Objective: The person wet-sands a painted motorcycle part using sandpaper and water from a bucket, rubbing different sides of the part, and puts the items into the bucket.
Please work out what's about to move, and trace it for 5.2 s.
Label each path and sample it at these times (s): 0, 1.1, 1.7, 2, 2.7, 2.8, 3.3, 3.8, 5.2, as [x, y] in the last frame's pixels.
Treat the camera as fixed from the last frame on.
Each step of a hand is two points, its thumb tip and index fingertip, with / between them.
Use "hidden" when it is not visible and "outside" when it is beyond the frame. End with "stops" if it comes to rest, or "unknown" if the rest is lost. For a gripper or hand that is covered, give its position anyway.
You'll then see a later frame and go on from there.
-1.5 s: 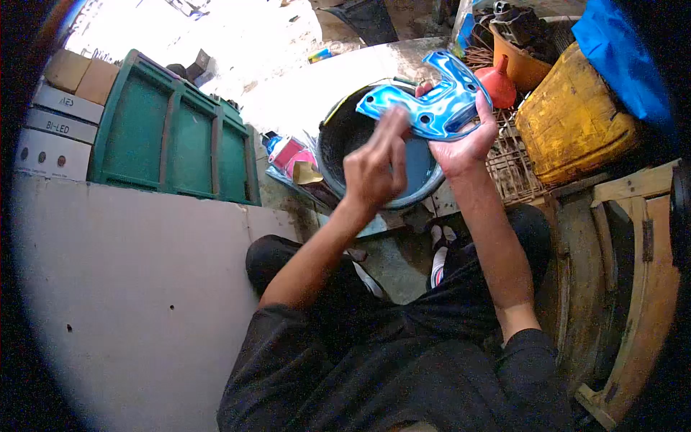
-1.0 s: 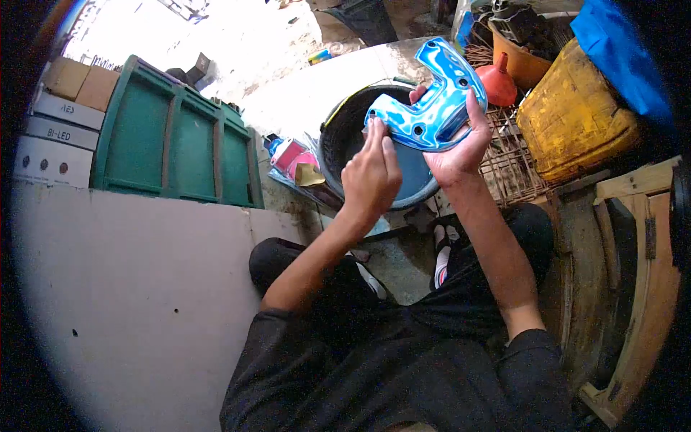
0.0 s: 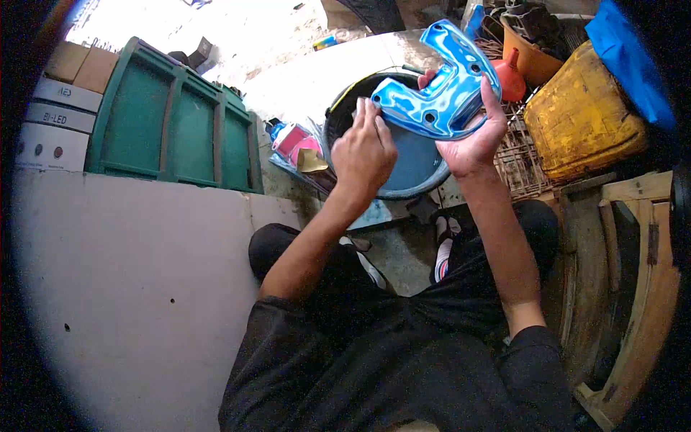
blue and white U-shaped motorcycle part: [449, 96] [450, 94] [457, 93] [456, 93] [459, 91] [456, 93] [460, 94] [462, 97] [465, 98]
small grey piece of sandpaper: [357, 113] [368, 113] [378, 111] [367, 107] [382, 111] [366, 106] [394, 108] [402, 116] [403, 109]
left hand: [379, 118]/[369, 99] [387, 121]/[378, 104] [394, 126]/[384, 105] [386, 121]/[374, 101] [399, 130]/[394, 105] [384, 115]/[375, 94] [408, 132]/[399, 105] [418, 142]/[414, 111] [417, 135]/[412, 102]
right hand: [489, 78]/[453, 62] [491, 75]/[454, 60] [498, 75]/[462, 55] [497, 76]/[460, 57] [501, 74]/[462, 55] [498, 75]/[459, 56] [499, 77]/[466, 59] [499, 84]/[472, 67] [498, 87]/[477, 73]

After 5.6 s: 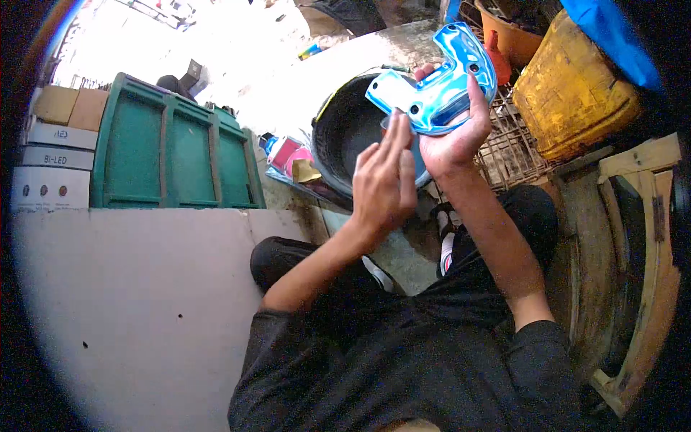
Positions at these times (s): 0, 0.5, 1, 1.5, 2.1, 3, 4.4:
blue and white U-shaped motorcycle part: [438, 92] [430, 97] [396, 103] [410, 103] [418, 110] [377, 139] [372, 124]
small grey piece of sandpaper: [390, 120] [360, 109] [345, 82] [330, 79] [334, 71] [317, 98] [338, 105]
left hand: [405, 151]/[402, 115] [384, 135]/[369, 100] [348, 112]/[350, 82] [339, 111]/[331, 75] [355, 125]/[346, 73] [330, 141]/[316, 96] [350, 143]/[339, 108]
right hand: [472, 75]/[449, 64] [463, 74]/[436, 66] [458, 56]/[406, 55] [460, 56]/[420, 51] [464, 42]/[422, 43] [379, 92]/[362, 92] [365, 64]/[350, 91]

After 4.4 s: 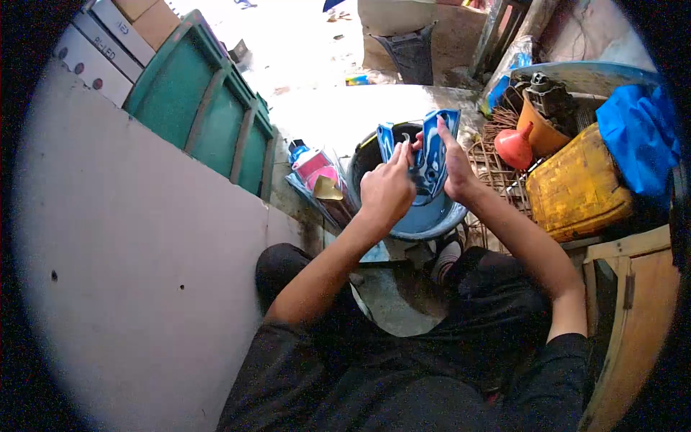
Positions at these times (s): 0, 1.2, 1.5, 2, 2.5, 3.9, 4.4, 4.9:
blue and white U-shaped motorcycle part: [426, 171] [449, 169] [456, 173] [457, 176] [450, 181] [417, 186] [419, 187] [400, 198]
small grey piece of sandpaper: [405, 144] [417, 169] [427, 165] hidden hidden hidden hidden hidden
left hand: [403, 179]/[404, 146] [417, 203]/[419, 165] [422, 196]/[432, 163] [441, 216]/[423, 167] [454, 224]/[424, 167] [409, 175]/[417, 181] [406, 170]/[404, 173] [387, 156]/[397, 161]
right hand: [442, 119]/[418, 135] [472, 121]/[458, 121] [491, 122]/[478, 124] [491, 123]/[483, 131] [480, 134]/[473, 141] [451, 151]/[435, 152] [439, 158]/[422, 165] [425, 176]/[407, 182]

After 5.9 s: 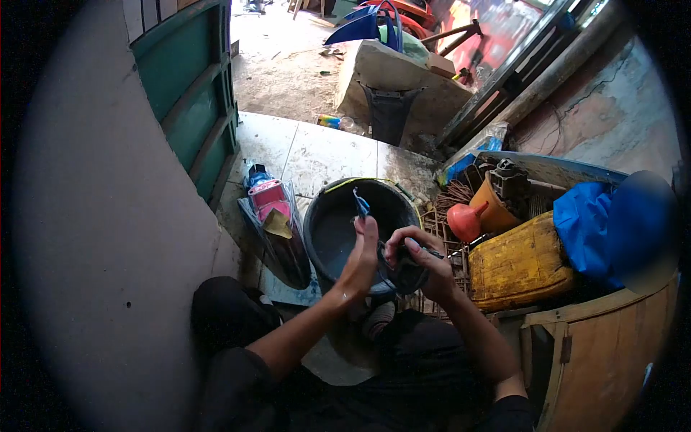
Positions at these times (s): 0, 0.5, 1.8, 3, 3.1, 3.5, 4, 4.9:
blue and white U-shaped motorcycle part: [389, 265] [389, 264] [378, 247] [384, 240] [383, 240] [381, 232] [380, 232] [404, 233]
left hand: [355, 215]/[356, 212] [347, 200]/[351, 200] [339, 202]/[355, 206] [326, 208]/[366, 206] [331, 209]/[375, 209] [336, 207]/[388, 217] [341, 206]/[393, 228] [387, 243]/[381, 219]
right hand: [407, 243]/[387, 244] [423, 235]/[402, 239] [387, 269]/[383, 266] [380, 285]/[376, 276] [377, 287]/[372, 277] [375, 291]/[370, 282] [379, 293]/[375, 283] [444, 243]/[432, 235]

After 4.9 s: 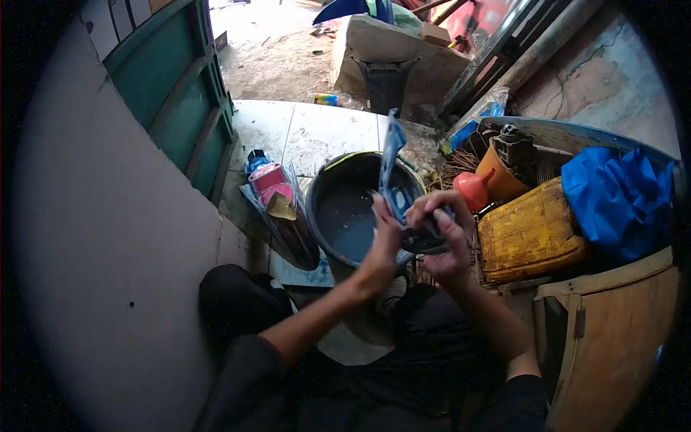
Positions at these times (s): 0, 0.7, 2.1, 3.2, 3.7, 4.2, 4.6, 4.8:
blue and white U-shaped motorcycle part: [402, 205] [424, 206] [423, 215] [406, 197] [428, 192] [432, 193] [434, 201] [437, 199]
small grey piece of sandpaper: hidden hidden [380, 191] [352, 185] [384, 177] [398, 185] [379, 172] [388, 178]
left hand: [387, 216]/[381, 192] [429, 257]/[422, 210] [396, 212]/[381, 180] [374, 193]/[362, 172] [400, 217]/[402, 183] [406, 228]/[418, 198] [395, 213]/[400, 186] [394, 215]/[397, 188]
right hand: [445, 213]/[432, 206] [486, 177]/[471, 175] [497, 169]/[479, 167] [450, 169]/[425, 159] [465, 167]/[456, 169] [471, 169]/[462, 170] stops

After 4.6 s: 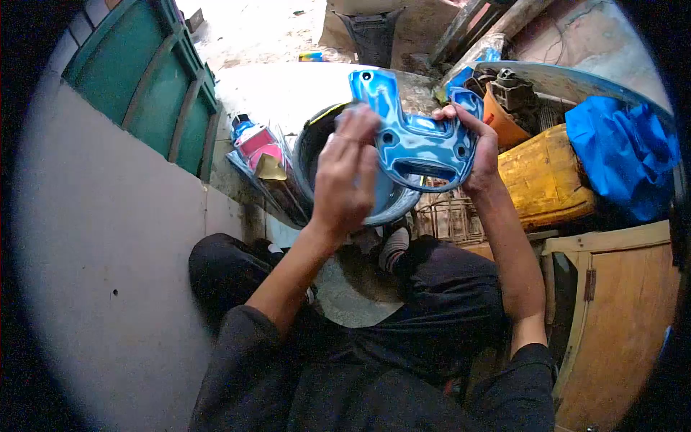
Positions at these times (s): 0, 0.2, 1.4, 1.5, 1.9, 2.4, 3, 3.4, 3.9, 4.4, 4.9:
blue and white U-shaped motorcycle part: [425, 144] [428, 142] [416, 143] [414, 144] [437, 147] [435, 153] [441, 158] [430, 158] [427, 141] [441, 143] [439, 144]
small grey piece of sandpaper: [357, 114] [368, 120] [369, 131] [352, 126] [397, 133] [393, 137] [410, 146] [388, 131] [396, 155] [393, 171] [389, 145]
left hand: [379, 158]/[383, 128] [378, 160]/[380, 130] [386, 166]/[382, 136] [370, 151]/[364, 125] [391, 177]/[405, 143] [376, 167]/[396, 143] [397, 187]/[412, 162] [393, 172]/[404, 146] [399, 181]/[413, 150] [399, 176]/[401, 161] [392, 169]/[401, 157]
right hand: [464, 108]/[453, 114] [465, 107]/[456, 113] [498, 100]/[450, 111] [497, 100]/[449, 114] [499, 99]/[464, 106] [489, 102]/[461, 107] [489, 100]/[461, 115] [484, 101]/[430, 110] [471, 107]/[428, 103] [489, 111]/[447, 99] [490, 115]/[448, 103]

